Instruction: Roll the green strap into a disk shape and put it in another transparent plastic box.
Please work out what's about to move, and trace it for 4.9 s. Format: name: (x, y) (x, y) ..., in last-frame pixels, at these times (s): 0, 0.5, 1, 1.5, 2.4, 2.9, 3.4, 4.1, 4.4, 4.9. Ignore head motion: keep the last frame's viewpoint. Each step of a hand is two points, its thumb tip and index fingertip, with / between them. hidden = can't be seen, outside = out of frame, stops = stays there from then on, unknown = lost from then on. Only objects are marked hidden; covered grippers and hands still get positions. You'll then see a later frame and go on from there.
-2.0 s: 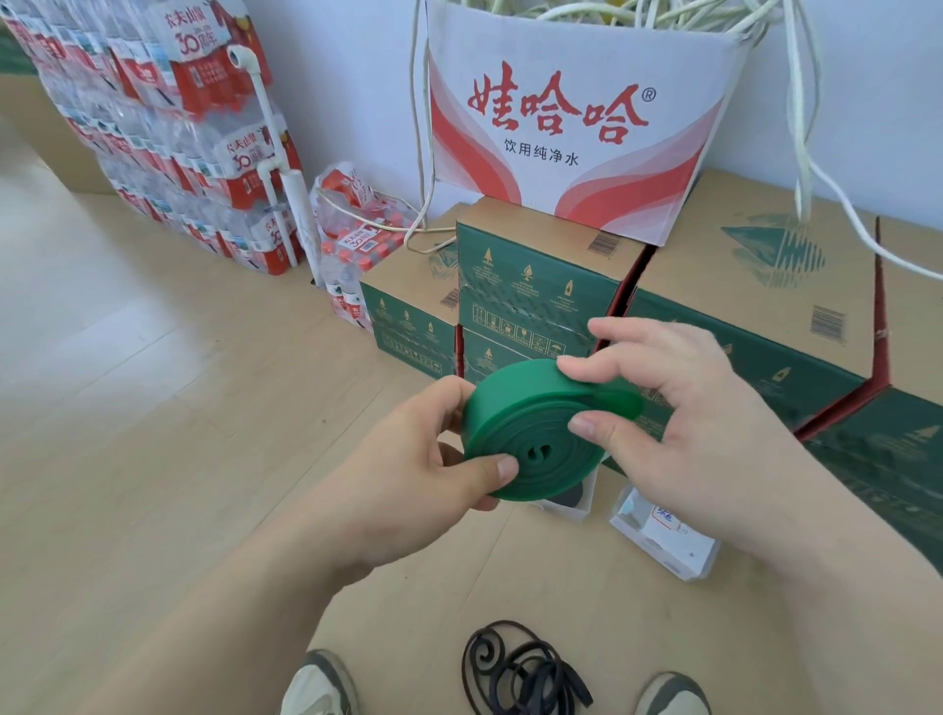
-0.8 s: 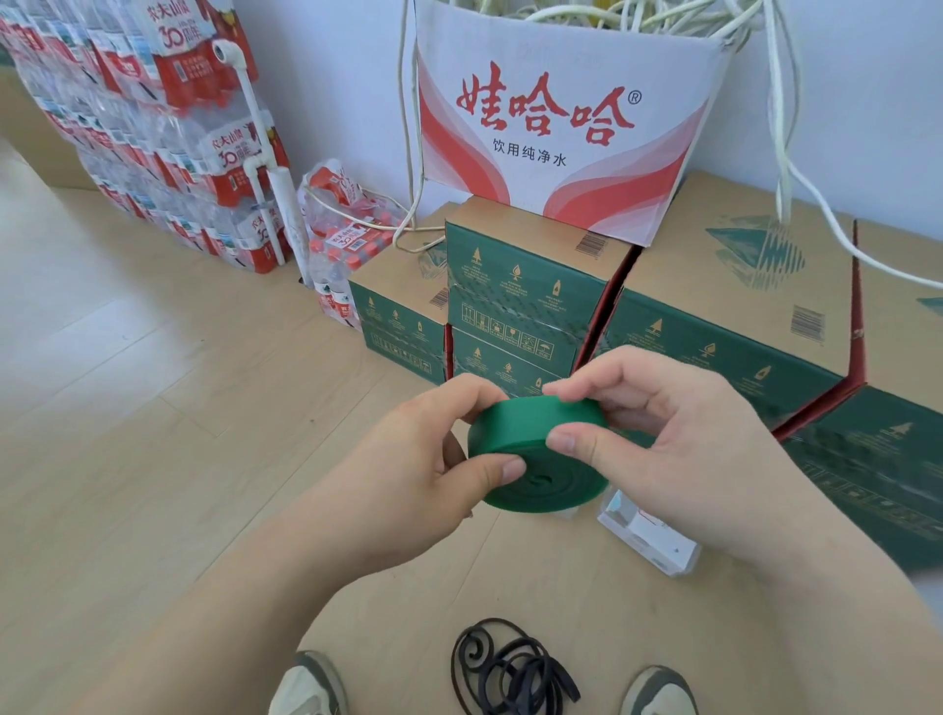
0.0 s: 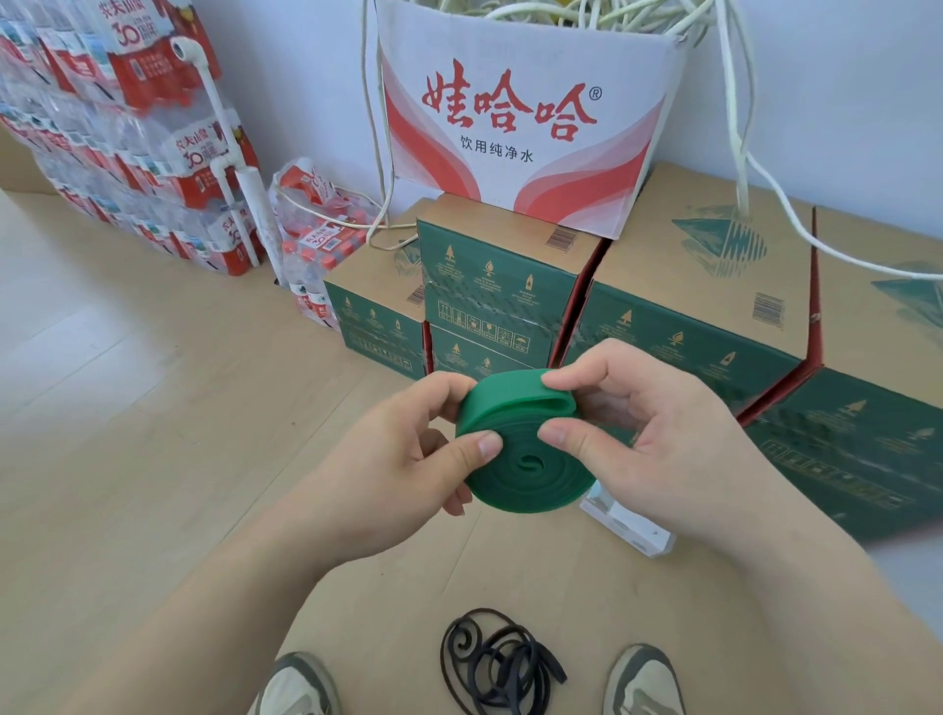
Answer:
green rolled strap: (525, 444) (529, 477) (524, 511) (558, 505) (575, 525) (571, 541) (617, 529) (622, 541) (615, 553) (608, 557)
clear plastic box with white-labelled lid: (628, 522) (628, 522) (628, 522) (628, 522) (618, 470) (618, 479) (624, 486) (614, 507) (607, 516) (598, 521)
left hand: (483, 435)/(491, 414) (503, 461)/(525, 410) (528, 480)/(556, 448) (561, 480)/(576, 469) (574, 503)/(583, 497) (572, 519)/(580, 515) (621, 509)/(627, 498) (615, 529)/(628, 519) (611, 538)/(627, 531) (592, 533)/(602, 530)
right hand: (548, 428)/(551, 398) (536, 443)/(561, 436) (550, 474)/(547, 452) (615, 486)/(630, 491) (620, 524)/(624, 497) (633, 504)/(631, 501) (644, 469)/(639, 458) (640, 535)/(638, 514) (628, 540)/(628, 526) (621, 540)/(616, 537)

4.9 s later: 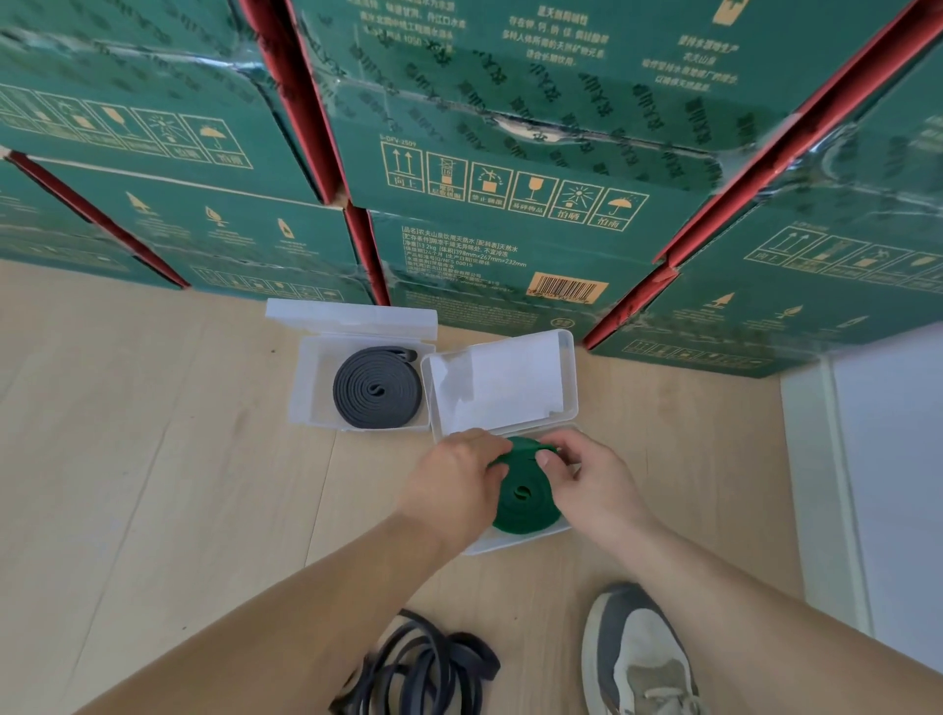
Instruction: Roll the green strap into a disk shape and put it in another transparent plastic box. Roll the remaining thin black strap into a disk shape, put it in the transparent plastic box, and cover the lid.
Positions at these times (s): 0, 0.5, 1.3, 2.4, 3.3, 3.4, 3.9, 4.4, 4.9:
green rolled strap: (525, 486) (526, 501) (526, 498) (503, 510) (521, 477) (520, 477) (519, 473) (549, 480) (549, 480)
clear plastic box with white-labelled lid: (501, 435) (507, 446) (505, 448) (508, 469) (537, 443) (536, 445) (534, 450) (539, 697) (539, 697)
thin black strap: (423, 671) (423, 671) (423, 671) (423, 671) (423, 671) (423, 671) (423, 671) (423, 671) (402, 620)
left hand: (494, 460)/(509, 447) (505, 499)/(516, 454) (510, 505)/(505, 447) (455, 515)/(432, 526) (481, 516)/(478, 453) (485, 512)/(474, 446) (483, 517)/(474, 447) (347, 627)/(352, 588) (340, 567)/(331, 575)
right hand: (541, 451)/(533, 449) (544, 457)/(529, 454) (523, 487)/(538, 472) (508, 487)/(511, 469) (498, 512)/(534, 426) (496, 514)/(531, 426) (499, 507)/(532, 432) (403, 574)/(421, 589) (399, 595)/(407, 610)

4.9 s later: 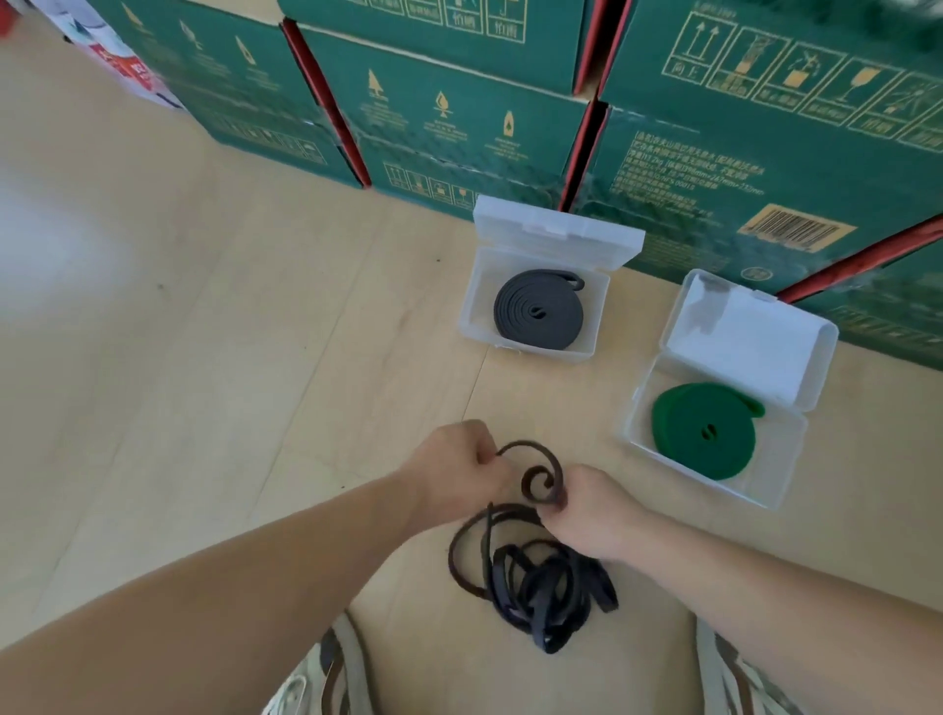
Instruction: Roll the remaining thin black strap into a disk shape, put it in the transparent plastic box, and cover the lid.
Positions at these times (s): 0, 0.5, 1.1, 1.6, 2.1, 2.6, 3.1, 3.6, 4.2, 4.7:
thin black strap: (528, 531) (474, 459) (484, 436) hidden hidden hidden hidden hidden hidden hidden
thin black strap with curled end: (539, 585) (487, 546) (494, 540) hidden hidden hidden hidden hidden hidden hidden
left hand: (500, 465)/(487, 470) (456, 367)/(464, 385) (521, 303)/(507, 322) (395, 404)/(527, 377) unknown
right hand: (540, 505)/(546, 520) (520, 404)/(535, 375) (485, 444)/(492, 442) unknown

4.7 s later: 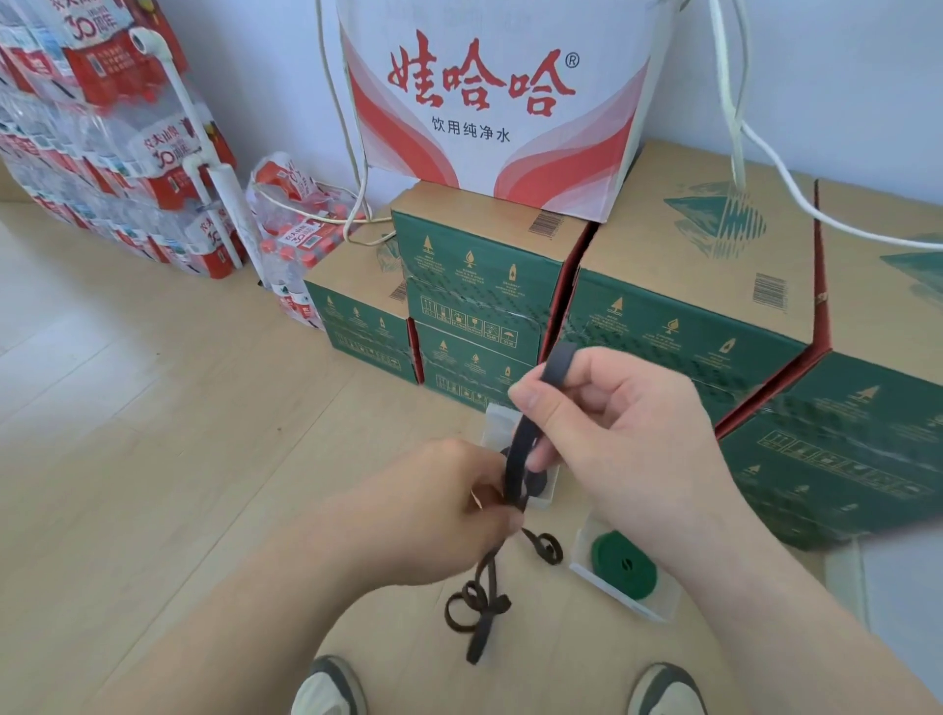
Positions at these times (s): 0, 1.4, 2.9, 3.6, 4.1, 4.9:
thin black strap: (517, 464) (503, 481) (527, 461) (518, 470) (530, 463) (547, 418)
thin black strap with curled end: (508, 568) (493, 552) stops
left hand: (510, 512)/(507, 516) (496, 372)/(502, 410) (492, 519)/(526, 506) (478, 379)/(498, 401) (494, 420)/(509, 439) (503, 473)/(507, 485)
right hand: (521, 387)/(525, 401) (545, 481)/(508, 495) (556, 405)/(529, 410) (529, 464)/(553, 492) (552, 383)/(526, 431) (585, 383)/(581, 448)

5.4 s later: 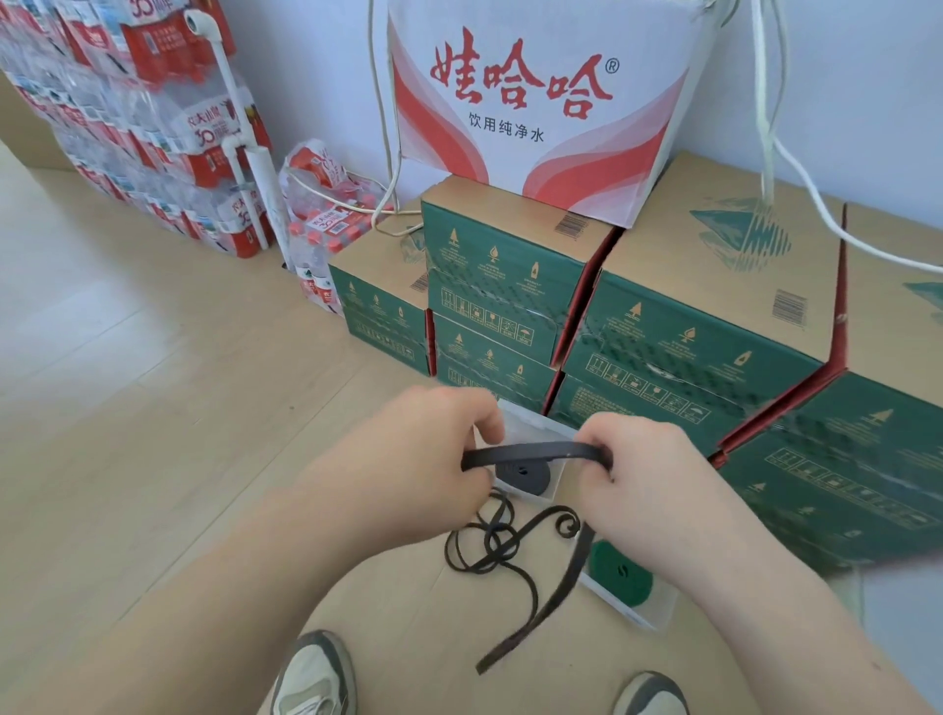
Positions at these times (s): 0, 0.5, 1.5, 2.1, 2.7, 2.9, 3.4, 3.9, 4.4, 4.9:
thin black strap: (567, 453) (561, 489) (577, 525) (566, 512) (547, 480) (569, 486) (552, 488) (556, 494) (530, 465) (557, 486)
left hand: (496, 463)/(507, 447) (521, 394)/(530, 361) (539, 407)/(568, 389) (519, 397)/(556, 388) (524, 369)/(545, 365) (530, 374)/(547, 366) (537, 401)/(527, 394) (532, 394)/(549, 386) (518, 360)/(525, 352) (549, 392)/(549, 392)
right hand: (597, 459)/(578, 472) (567, 416)/(532, 393) (575, 402)/(568, 414) (573, 418)/(560, 429) (557, 409)/(546, 408) (562, 402)/(555, 409) (557, 405)/(548, 411) (561, 395)/(551, 408) (565, 375)/(544, 359) (567, 391)/(566, 385)

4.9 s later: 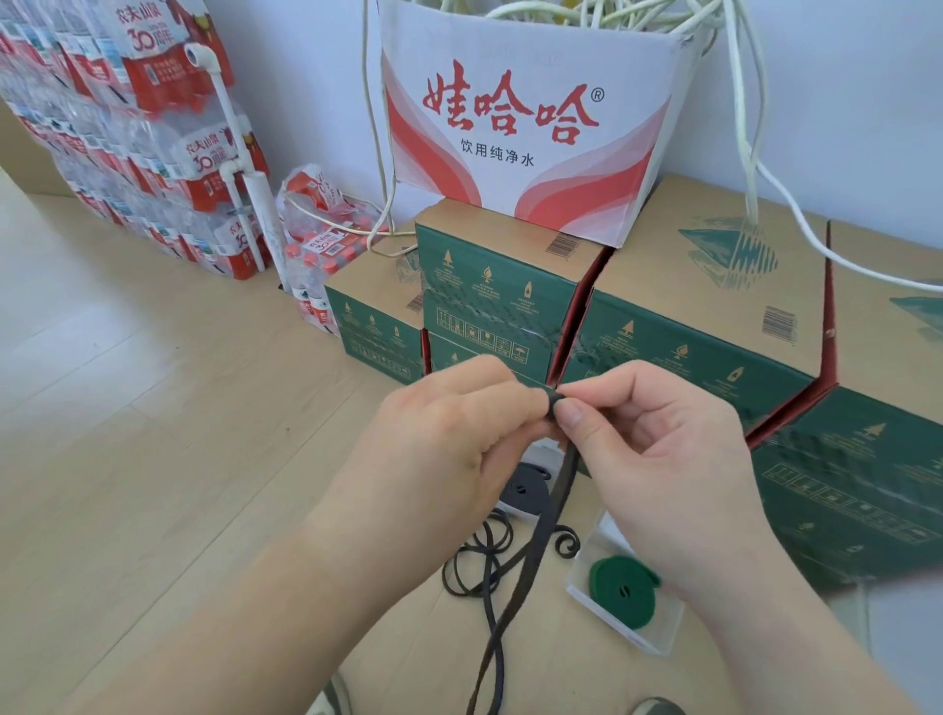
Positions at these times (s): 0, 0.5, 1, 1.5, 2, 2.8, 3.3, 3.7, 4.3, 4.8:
thin black strap: (553, 509) (549, 491) (561, 508) (559, 504) (557, 506) (542, 494) (543, 454) (550, 439) (552, 462) (547, 423)
left hand: (542, 414)/(542, 414) (527, 387)/(525, 371) (539, 404)/(558, 354) (547, 425)/(527, 409) (527, 430)/(539, 415) (520, 435)/(537, 433) (532, 465)/(552, 451) (542, 465)/(537, 441) (541, 470)/(569, 452) (551, 453)/(559, 432)
right hand: (560, 412)/(559, 406) (567, 385)/(562, 389) (559, 405)/(560, 405) (553, 418)/(538, 408) (553, 424)/(536, 406) (549, 443)/(538, 430) (557, 476)/(540, 470) (556, 465)/(541, 441) (570, 478)/(547, 476) (566, 451)/(536, 430)

